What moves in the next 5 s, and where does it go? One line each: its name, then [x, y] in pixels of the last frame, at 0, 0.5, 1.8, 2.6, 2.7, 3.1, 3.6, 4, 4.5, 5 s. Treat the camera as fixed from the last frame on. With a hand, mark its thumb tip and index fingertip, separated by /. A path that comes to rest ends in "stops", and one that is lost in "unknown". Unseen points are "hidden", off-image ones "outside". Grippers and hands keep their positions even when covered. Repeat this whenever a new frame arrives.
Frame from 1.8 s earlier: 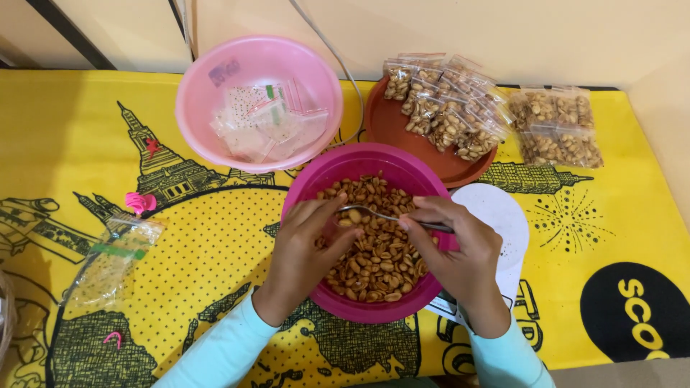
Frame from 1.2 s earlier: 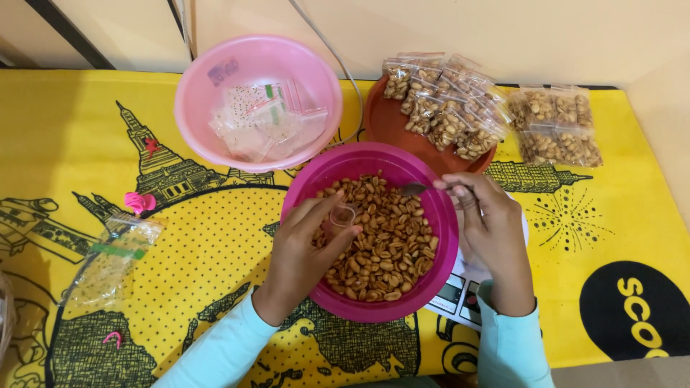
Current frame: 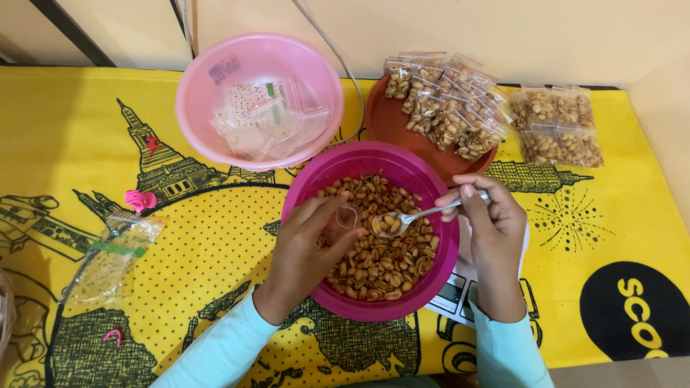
metal spoon: [429, 211] [410, 213] [406, 225] [379, 229] [382, 225] [385, 230] [413, 223] [394, 265] [407, 256] [429, 213]
small clear zip bag: [344, 222] [348, 226] [328, 211] [351, 230] [349, 226] [342, 231] [324, 214] [326, 216] [332, 216] [339, 230]
left hand: [362, 230]/[348, 196] [365, 234]/[352, 197] [351, 219]/[331, 182] [361, 240]/[360, 201] [359, 234]/[355, 189] [327, 218]/[355, 191] [304, 200]/[329, 168] [318, 210]/[340, 189] [326, 216]/[345, 195] [328, 223]/[356, 205]
right hand: [467, 187]/[458, 178] [447, 213]/[445, 202] [434, 201]/[421, 191] [398, 239]/[376, 229] [405, 226]/[386, 221] [400, 220]/[376, 228] [445, 212]/[432, 205] [410, 265]/[404, 248] [441, 246]/[432, 228] [467, 203]/[463, 180]

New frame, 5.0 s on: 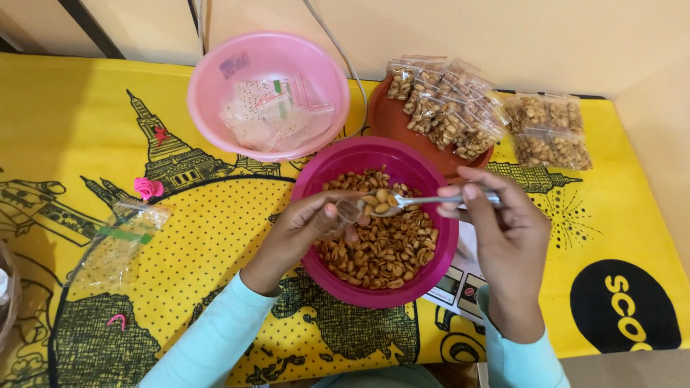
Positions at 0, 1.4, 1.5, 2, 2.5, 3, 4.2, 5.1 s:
metal spoon: [431, 200] [375, 235] [378, 234] [427, 193] [381, 192] [384, 190] [369, 214] [385, 170]
small clear zip bag: [345, 217] [321, 205] [319, 204] [326, 209] [330, 214] [330, 212] [319, 205] [328, 208]
left hand: [336, 209]/[361, 193] [296, 183]/[336, 170] [295, 182]/[335, 169] [306, 185]/[345, 176] [314, 188]/[354, 189] [310, 187]/[352, 188] [295, 178]/[337, 170] [310, 184]/[346, 179]
right hand: [467, 190]/[463, 169] [399, 227]/[391, 215] [407, 223]/[400, 209] [468, 180]/[467, 161] [413, 180]/[406, 165] [421, 189]/[407, 176] [391, 194]/[377, 188] [424, 147]/[415, 130]

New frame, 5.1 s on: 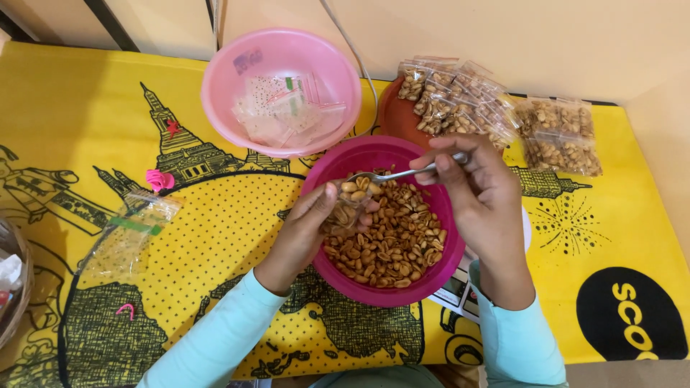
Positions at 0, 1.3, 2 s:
metal spoon: [405, 174] [434, 181] [402, 206]
left hand: [329, 184]/[363, 181] [355, 208]/[365, 181] [358, 215]/[363, 195]
right hand: [447, 153]/[438, 136] [477, 159]/[471, 143] [431, 208]/[426, 204]

